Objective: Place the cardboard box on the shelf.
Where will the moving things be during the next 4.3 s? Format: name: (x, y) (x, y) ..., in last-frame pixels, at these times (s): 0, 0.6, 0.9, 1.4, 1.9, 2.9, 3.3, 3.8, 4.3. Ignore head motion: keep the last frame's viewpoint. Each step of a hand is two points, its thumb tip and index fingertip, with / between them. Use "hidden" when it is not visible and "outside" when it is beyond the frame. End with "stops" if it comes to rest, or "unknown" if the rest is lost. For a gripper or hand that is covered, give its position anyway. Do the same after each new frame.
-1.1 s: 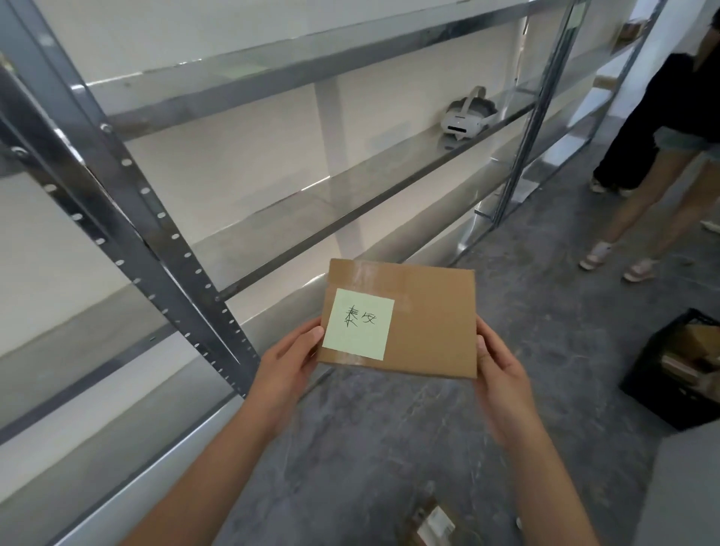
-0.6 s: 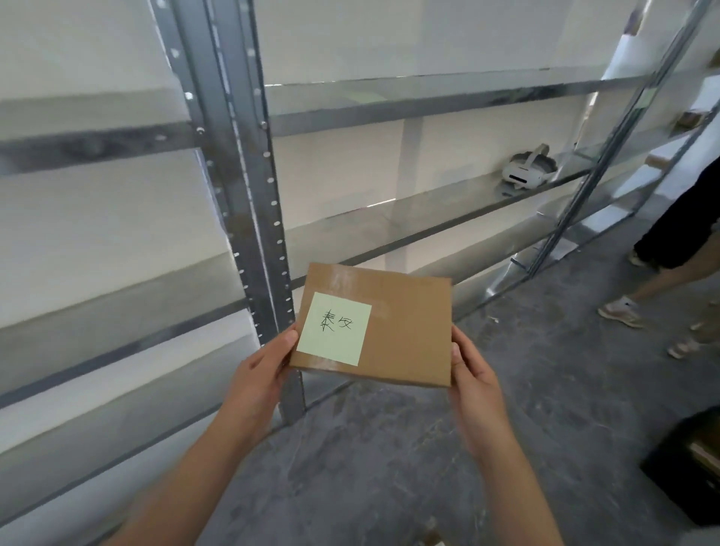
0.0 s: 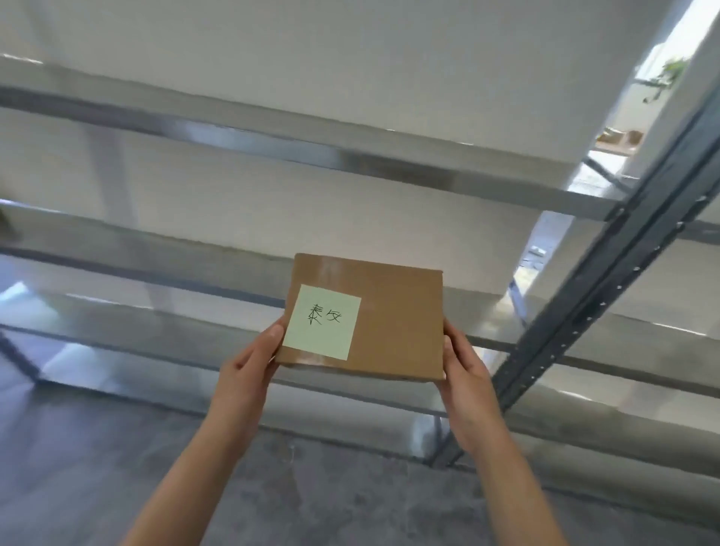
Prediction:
brown cardboard box with green sticky note: (363, 316) (99, 315) (44, 267) outside outside outside outside outside outside
left hand: (279, 331)/(299, 322) outside/(0, 351) outside outside outside outside outside outside outside
right hand: (443, 336)/(433, 311) (194, 300)/(178, 287) (140, 257)/(122, 248) outside outside outside outside outside outside

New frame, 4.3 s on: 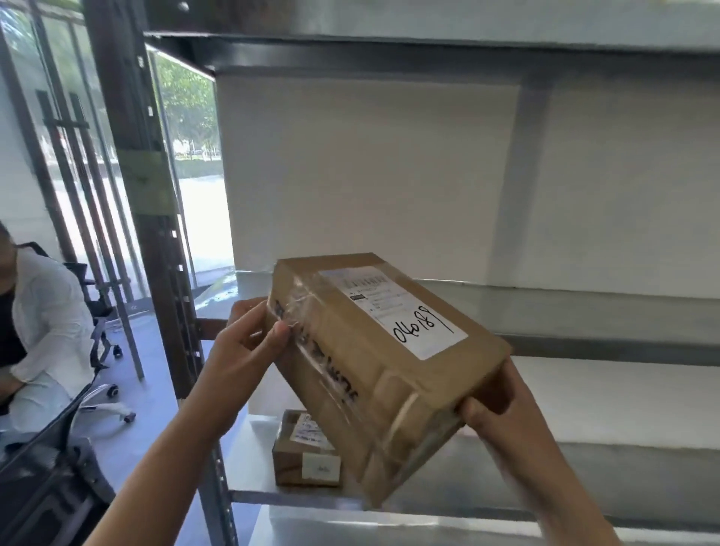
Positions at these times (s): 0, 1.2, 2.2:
brown cardboard box with green sticky note: (380, 367) (300, 267) (302, 270)
left hand: (293, 322)/(307, 313) (285, 275)/(286, 263) (295, 298)/(283, 284)
right hand: (461, 424)/(449, 339) (324, 279)/(345, 244) (324, 293)/(349, 253)

